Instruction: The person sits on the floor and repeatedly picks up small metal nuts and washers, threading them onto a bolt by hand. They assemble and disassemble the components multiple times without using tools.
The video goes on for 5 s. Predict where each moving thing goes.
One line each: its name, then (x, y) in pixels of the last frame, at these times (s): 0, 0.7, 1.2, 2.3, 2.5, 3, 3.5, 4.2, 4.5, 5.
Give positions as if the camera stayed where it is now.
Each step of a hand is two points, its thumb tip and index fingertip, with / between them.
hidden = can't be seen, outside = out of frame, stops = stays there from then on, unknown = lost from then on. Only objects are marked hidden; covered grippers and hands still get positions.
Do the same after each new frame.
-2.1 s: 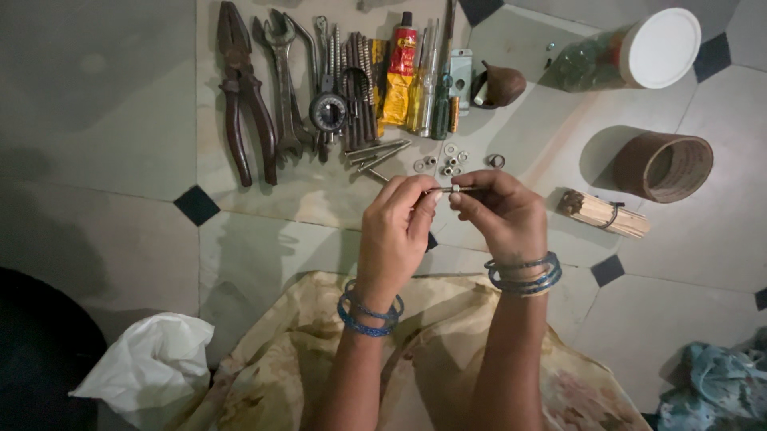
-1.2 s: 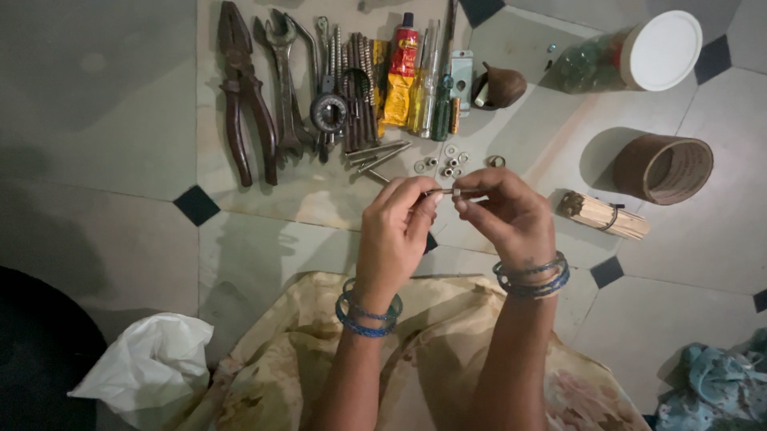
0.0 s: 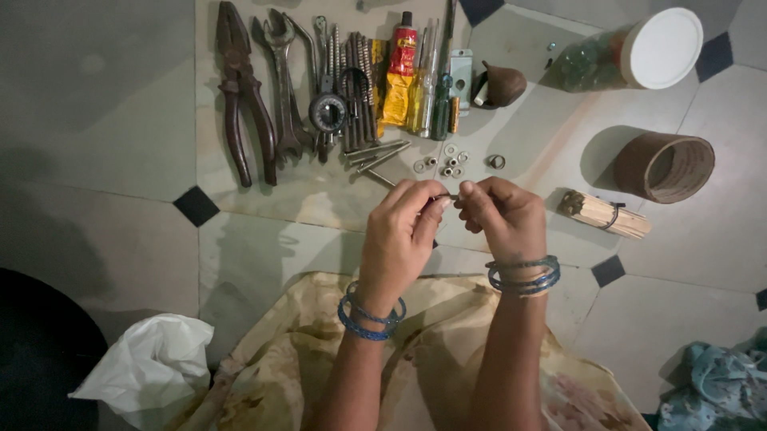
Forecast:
left hand: (446, 199)/(443, 193) (444, 194)/(441, 188) (438, 193)/(437, 187) (430, 195)/(432, 179) (434, 197)/(437, 183) (430, 194)/(435, 184) (434, 195)/(439, 185) (430, 190)/(436, 177) (435, 195)/(442, 186) (431, 194)/(437, 185)
right hand: (463, 185)/(459, 192) (462, 203)/(463, 189) (464, 201)/(466, 185) (462, 199)/(464, 191) (473, 186)/(466, 205) (468, 193)/(463, 192) (468, 187)/(462, 194) (469, 187)/(466, 185) (466, 184)/(457, 196) (461, 184)/(456, 188)

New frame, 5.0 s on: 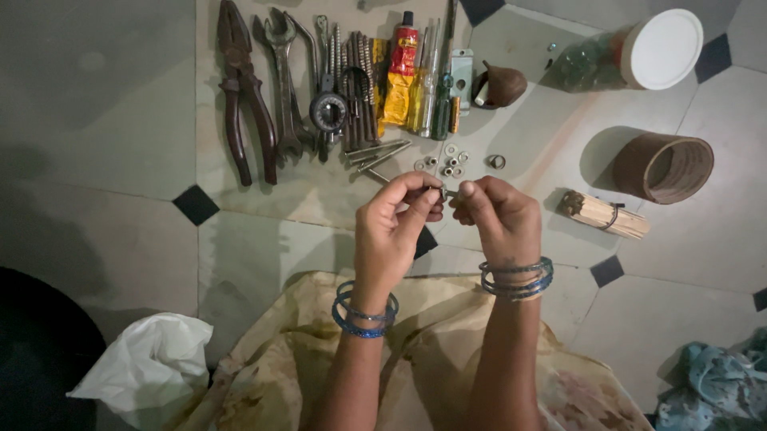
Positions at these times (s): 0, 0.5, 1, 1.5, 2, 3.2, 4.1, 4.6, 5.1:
long steel bolt: (454, 194) (453, 193) (453, 192) (458, 190) (454, 190) (466, 175) (457, 161) stops
small silver hex nut: hidden hidden (452, 192) (452, 189) (452, 190) (456, 181) (444, 172) (442, 177) (437, 178)
right hand: (462, 183)/(457, 188) (466, 184)/(459, 192) (461, 190)/(458, 189) (465, 187)/(464, 177) (466, 185)/(463, 181) (468, 188)/(481, 174) (520, 171)/(492, 145) (518, 176)/(490, 148) (520, 168)/(493, 147)

